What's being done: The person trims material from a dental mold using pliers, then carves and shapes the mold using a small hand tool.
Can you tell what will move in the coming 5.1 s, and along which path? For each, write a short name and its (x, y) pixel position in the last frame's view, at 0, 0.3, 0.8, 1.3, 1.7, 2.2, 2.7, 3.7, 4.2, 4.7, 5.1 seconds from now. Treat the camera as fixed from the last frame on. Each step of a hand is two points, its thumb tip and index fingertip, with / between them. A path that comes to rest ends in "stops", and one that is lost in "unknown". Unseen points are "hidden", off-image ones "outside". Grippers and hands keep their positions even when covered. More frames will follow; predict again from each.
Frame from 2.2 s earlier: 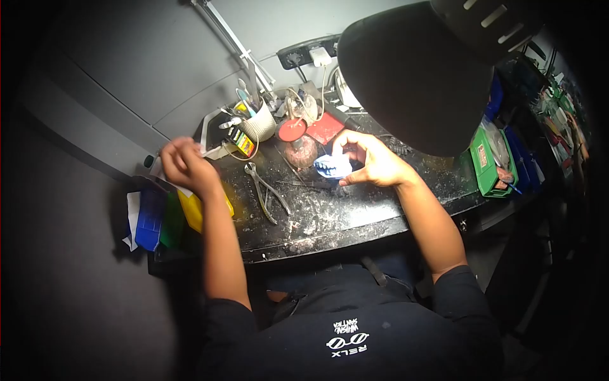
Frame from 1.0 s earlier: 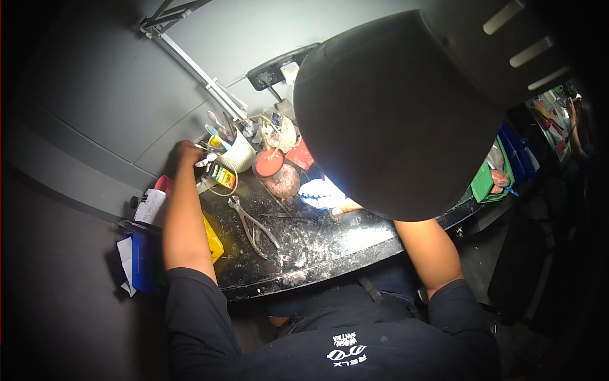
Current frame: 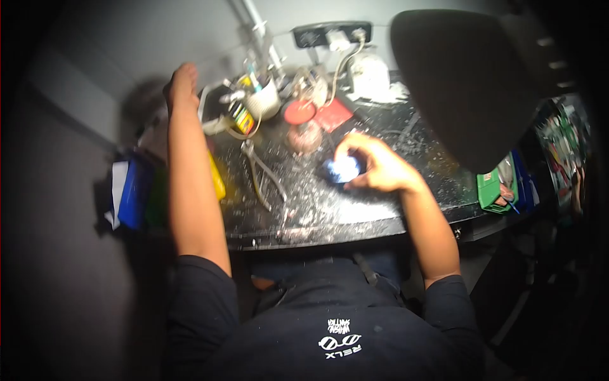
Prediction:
blue dental mold, upper half: (344, 167) (339, 155) (326, 167) (324, 168) (323, 168) (323, 169) (322, 167) (325, 169) stops
blue dental mold, lower half: (340, 174) (331, 161) (327, 183) (325, 183) (322, 182) (322, 182) (321, 181) (324, 184) stops
left hand: (189, 65)/(191, 66) (301, 148)/(306, 142) (332, 160)/(336, 159) (331, 164)/(337, 161) (327, 162)/(337, 159) (327, 162)/(337, 159) (325, 160)/(335, 157) (327, 163)/(336, 161) (328, 164)/(336, 162) stops
right hand: (354, 185)/(342, 161) (343, 180)/(343, 147) (347, 130)/(351, 128) (326, 82)/(315, 78) (326, 85)/(313, 80) (326, 89)/(315, 82) (330, 84)/(312, 70) (325, 88)/(313, 81) (331, 84)/(315, 76) (324, 86)/(309, 75) (322, 79)/(316, 75)

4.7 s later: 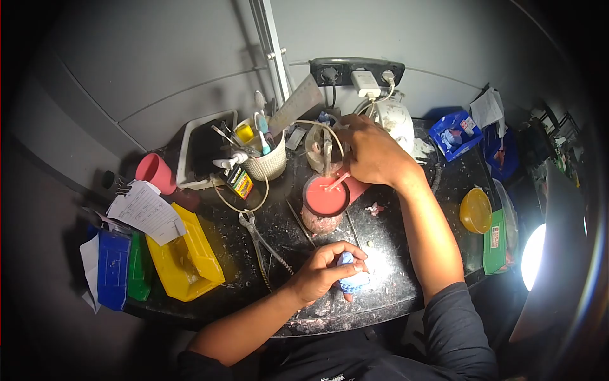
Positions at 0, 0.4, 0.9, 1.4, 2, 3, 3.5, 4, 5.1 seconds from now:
blue dental mold, upper half: (351, 271) (351, 270) (349, 267) (347, 270) (336, 263) (343, 283) stops
blue dental mold, lower half: (353, 288) (352, 286) (353, 283) (348, 286) (341, 276) (349, 299) hidden hidden hidden
metal ladle of pink wax: (326, 195) (326, 195) (326, 195) (324, 197) (378, 200) (376, 278) stops
clear plastic cup of small tools: (325, 149) (325, 149) (325, 149) (324, 150) (324, 160) (349, 209) stops
small dark blue and white piece: hidden hidden hidden hidden hidden (348, 192) (348, 192) (348, 203) (392, 193)
left hand: (359, 265)/(365, 258) (357, 267)/(363, 259) (359, 264)/(363, 258) (353, 269)/(356, 234) (336, 255)/(310, 219) (362, 282)/(352, 285) stops
right hand: (354, 154)/(333, 133) (352, 145)/(345, 137) (343, 133)/(340, 124) (322, 185)/(357, 182) (371, 185)/(385, 179) (380, 205)/(383, 192) (372, 216)/(370, 204) (367, 215)/(359, 196) (381, 196)/(391, 186)

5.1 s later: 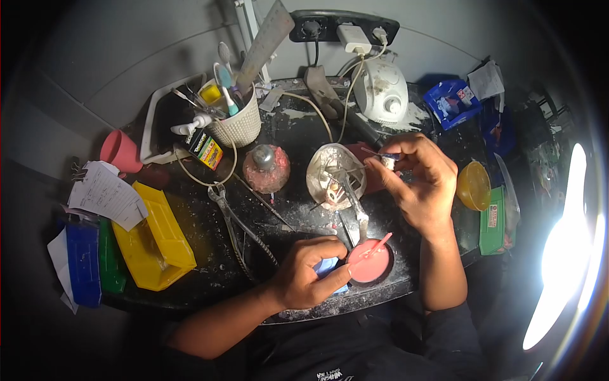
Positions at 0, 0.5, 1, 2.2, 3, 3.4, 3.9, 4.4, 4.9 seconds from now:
small dark blue and white piece: (389, 159) (372, 175) (373, 166) (386, 186) (393, 192) (382, 190) (400, 166) (343, 179) (333, 170)
left hand: (351, 268)/(342, 266) (351, 269)/(343, 266) (349, 268)/(341, 267) (348, 275)/(339, 271) (358, 275)/(348, 270) (358, 275)/(349, 270) (356, 271)/(349, 265) (353, 266)/(345, 263) (342, 251)/(338, 252)
right hand: (374, 162)/(386, 150) (357, 182)/(367, 167) (354, 167)/(368, 156) (369, 182)/(384, 168) (378, 190)/(384, 180) (368, 186)/(375, 179) (383, 163)/(400, 152) (354, 182)/(353, 168) (386, 237)/(373, 203)

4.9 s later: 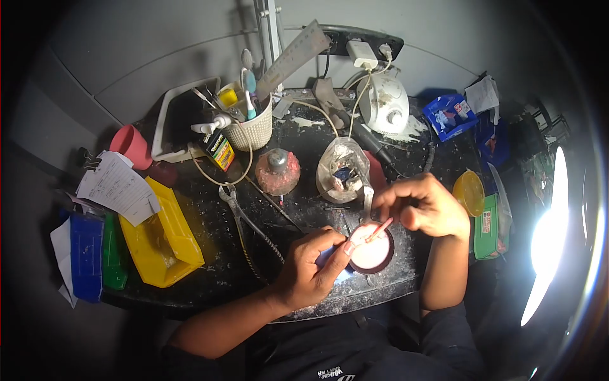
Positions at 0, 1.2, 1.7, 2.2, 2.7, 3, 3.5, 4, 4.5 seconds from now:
blue dental mold, upper half: (331, 262) (324, 244) (306, 227) (305, 222) (312, 220) (331, 207) (335, 213) (337, 223) (342, 219)
blue dental mold, lower half: hidden (325, 258) (308, 239) (310, 233) (313, 235) (323, 232) (330, 246) (307, 244) (307, 244)
metal ladle of pink wax: (370, 248) (302, 176) (300, 160) stops
clear plastic cup of small tools: (343, 171) (308, 121) (307, 111) stops
left hand: (351, 248)/(346, 249) (309, 204)/(326, 206) (290, 187)/(306, 198) (276, 179)/(309, 195) (279, 179)/(320, 192) (290, 181)/(323, 190) (333, 214)/(340, 211) (317, 217)/(313, 204) (164, 64)/(162, 73)
right hand: (391, 235)/(378, 205) (334, 203)/(335, 167) (393, 160)/(398, 153) (341, 227)/(343, 206) (325, 243)/(325, 215) (345, 223)/(344, 205) (347, 236)/(348, 215) (352, 246)/(352, 224) (352, 242)/(356, 219)

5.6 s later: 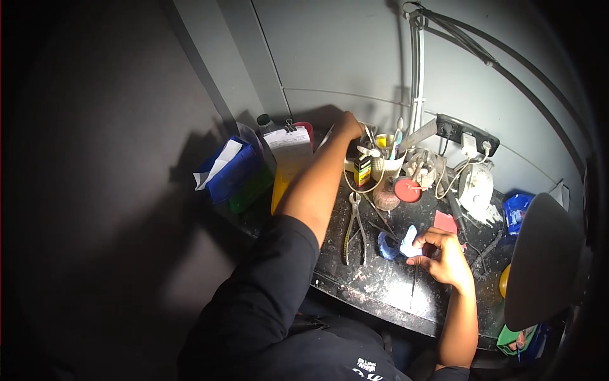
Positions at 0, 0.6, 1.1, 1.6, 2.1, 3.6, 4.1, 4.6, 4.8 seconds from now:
blue dental mold, upper half: (410, 244) (405, 250) (407, 250) (413, 246) (415, 240) (422, 235) stops
pink plastic mug: (304, 132) (306, 144) (318, 109) (339, 219) outside hidden (329, 348) outside outside
left hand: (358, 127)/(352, 123) (306, 140)/(298, 131) (327, 103)/(317, 95) (341, 244)/(346, 174) outside/(385, 377) outside outside outside outside
right hand: (411, 263)/(419, 246) (406, 269)/(414, 253) (408, 271)/(415, 254) (411, 267)/(421, 251) (414, 259)/(423, 246) stops

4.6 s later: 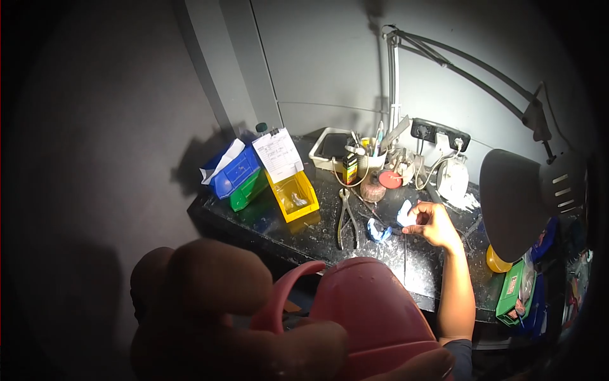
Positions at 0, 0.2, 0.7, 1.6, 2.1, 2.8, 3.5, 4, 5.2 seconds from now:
blue dental mold, upper half: (406, 214) (406, 214) (407, 213) (406, 212) (405, 212) (403, 213) (400, 214) (395, 218) (375, 188)
pink plastic mug: (366, 319) (370, 316) (367, 305) (187, 195) (230, 95) (264, 130) stops
left hand: outside/(396, 327) outside/(401, 329) outside/(387, 318) (195, 193)/(171, 189) (225, 96)/(209, 87) (257, 131)/(258, 125) (240, 80)/(239, 75) (392, 216)/(400, 208) (366, 179)/(372, 176)
right hand: (405, 233)/(413, 221) (404, 232)/(412, 221) (406, 230)/(414, 220) (403, 231)/(411, 218) (402, 229)/(411, 218) (402, 227)/(409, 217) (400, 232)/(405, 219) (404, 209)/(400, 222) (337, 241)/(355, 226)

